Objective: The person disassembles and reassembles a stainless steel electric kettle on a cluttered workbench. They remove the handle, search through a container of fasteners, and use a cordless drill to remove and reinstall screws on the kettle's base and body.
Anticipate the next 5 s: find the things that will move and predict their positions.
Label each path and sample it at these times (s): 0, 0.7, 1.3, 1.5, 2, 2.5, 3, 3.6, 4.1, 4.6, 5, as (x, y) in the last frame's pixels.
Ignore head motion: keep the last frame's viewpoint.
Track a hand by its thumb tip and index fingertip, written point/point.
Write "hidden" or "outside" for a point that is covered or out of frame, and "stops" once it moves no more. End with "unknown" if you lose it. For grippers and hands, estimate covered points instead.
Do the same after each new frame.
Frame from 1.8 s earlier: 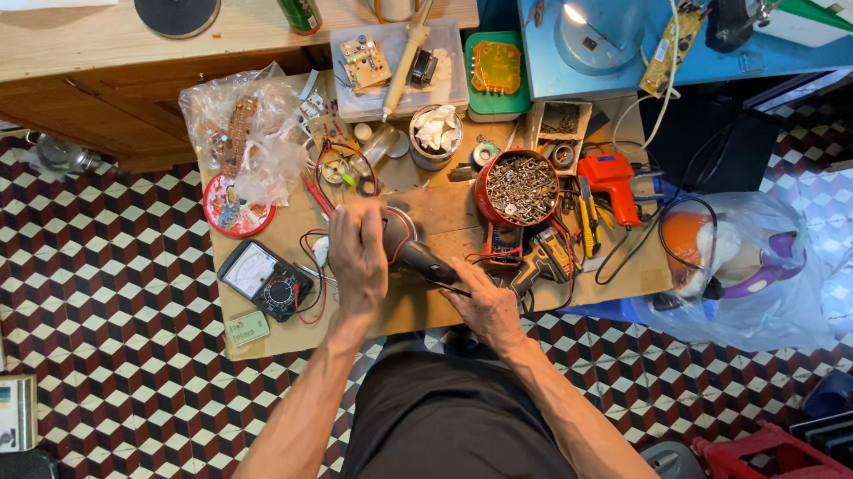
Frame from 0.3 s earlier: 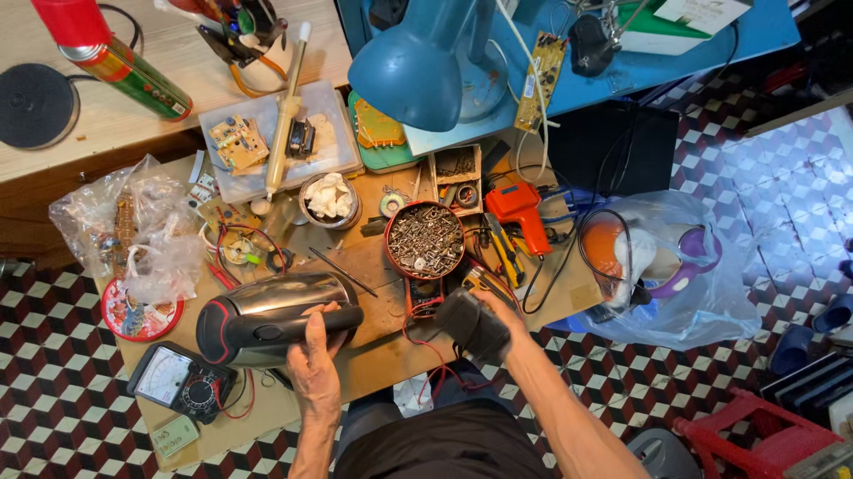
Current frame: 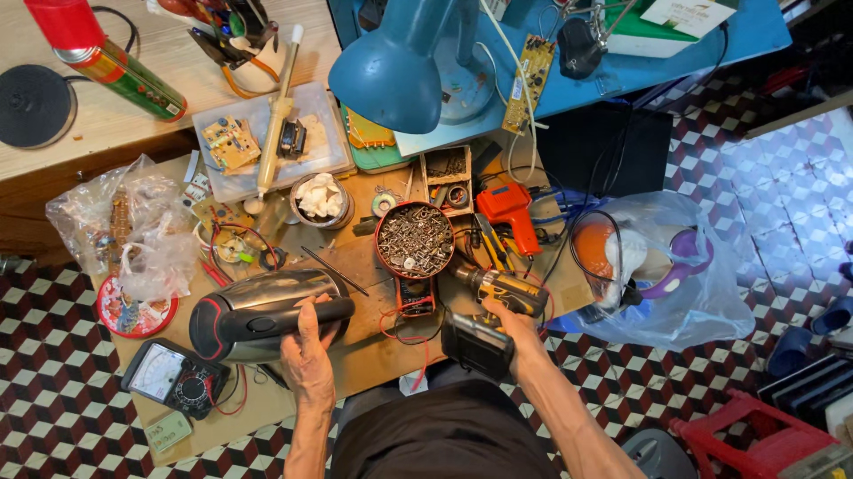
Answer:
stainless steel electric kettle: (269, 314) (258, 313) (279, 322) (273, 325) (261, 332) (259, 335) (254, 337) (258, 332) (260, 326) (260, 326) (245, 331)
yellow and black cordless drill: (498, 309) (569, 317) (473, 298) (447, 299) (410, 315) (382, 318) (377, 318) (332, 313) (270, 301) (263, 309) (255, 268)
left hand: (303, 309)/(317, 298) (273, 301)/(296, 292) (242, 325)/(266, 310) (233, 335)/(255, 319) (216, 351)/(238, 334) (222, 351)/(245, 335) (219, 350)/(242, 335) (222, 340)/(248, 324) (221, 333)/(245, 319) (215, 335)/(238, 322) (254, 302)/(263, 298)
right hand: (487, 304)/(487, 304) (566, 345)/(579, 328) (463, 305)/(460, 285) (435, 325)/(442, 312) (407, 346)/(409, 314) (380, 347)/(384, 310) (379, 348)/(382, 317) (356, 333)/(356, 298) (306, 332)/(315, 297) (310, 327)/(321, 298) (300, 297)/(296, 272)

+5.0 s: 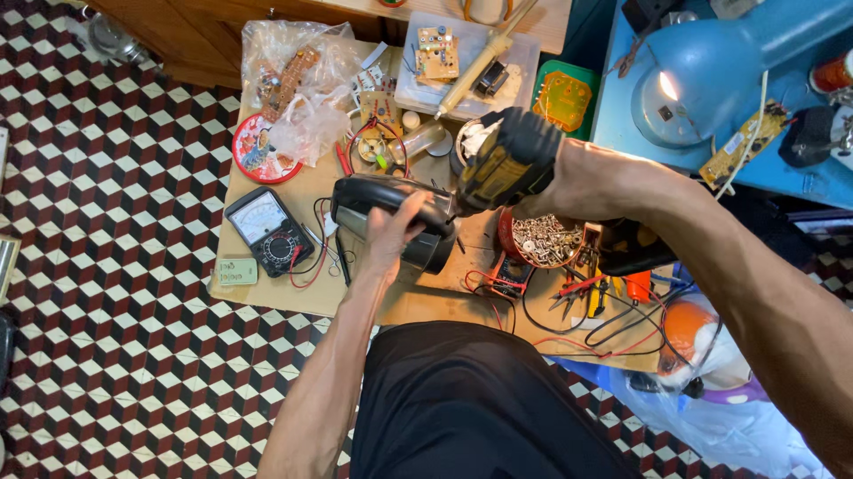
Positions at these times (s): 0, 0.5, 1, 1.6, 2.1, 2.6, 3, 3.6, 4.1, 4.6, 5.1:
stainless steel electric kettle: (393, 218) (377, 217) (402, 208) (409, 203) (410, 192) (417, 204) (449, 218) (447, 219) (438, 224) (443, 211) (438, 211)
yellow and black cordless drill: (514, 165) (559, 195) (571, 256) (584, 265) (619, 284) (677, 333) (616, 291) (600, 291) (606, 281) stops
left hand: (419, 196)/(419, 198) (447, 214)/(433, 222) (472, 227)/(462, 218) (481, 222)/(467, 209) (464, 218)/(448, 215) (396, 161)/(403, 169) (378, 178)/(382, 183) (385, 163)/(390, 174) (390, 152)/(398, 169) (393, 146)/(396, 165) (394, 146)/(392, 166)
right hand: (513, 214)/(510, 190) (539, 225)/(546, 227) (552, 267)/(542, 274) (561, 272)/(548, 281) (587, 306)/(592, 286) (670, 323)/(661, 312) (608, 285)/(595, 279) (577, 299)/(573, 313) (586, 263)/(581, 266) (464, 216)/(480, 167) (458, 215)/(476, 167)

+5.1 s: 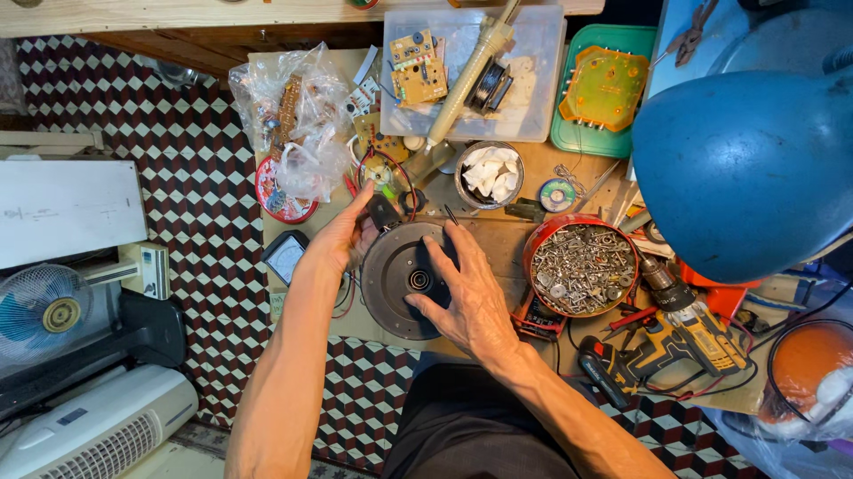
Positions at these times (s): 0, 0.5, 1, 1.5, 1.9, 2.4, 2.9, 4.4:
stainless steel electric kettle: (411, 273) (411, 268) (418, 270) (426, 274) (420, 291) (384, 287) (388, 289) (407, 283)
left hand: (369, 183)/(378, 199) (367, 183)/(376, 199) (367, 184)/(376, 198) (374, 185)/(388, 204) (371, 218)/(382, 227) (386, 308)/(388, 287) (391, 305)/(394, 283) (436, 336)/(428, 307)
right hand: (413, 301)/(429, 238) (415, 296)/(431, 233) (426, 298)/(439, 233) (436, 305)/(446, 240) (449, 317)/(458, 260) (452, 334)/(462, 286) (437, 324)/(433, 286) (465, 313)/(456, 298)

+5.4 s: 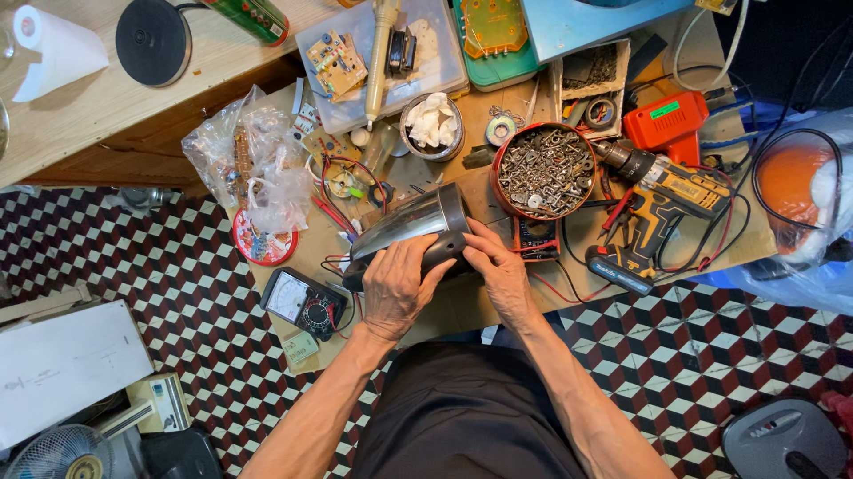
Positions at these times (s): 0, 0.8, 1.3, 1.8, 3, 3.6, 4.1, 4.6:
stainless steel electric kettle: (411, 236) (409, 233) (410, 233) (409, 232) (412, 231) (431, 226) (461, 215) (448, 209)
left hand: (450, 262)/(430, 238) (451, 265)/(430, 237) (452, 264)/(430, 237) (450, 263)/(428, 236) (448, 256)/(428, 232) (403, 224)/(384, 203) (386, 216)/(374, 193) (364, 215)/(355, 192)
right hand: (467, 253)/(457, 237) (459, 249)/(452, 236) (460, 249)/(447, 236) (463, 253)/(449, 239) (462, 255)/(460, 221) (484, 211)/(461, 206) (506, 210)/(509, 194) (505, 206)/(519, 188)

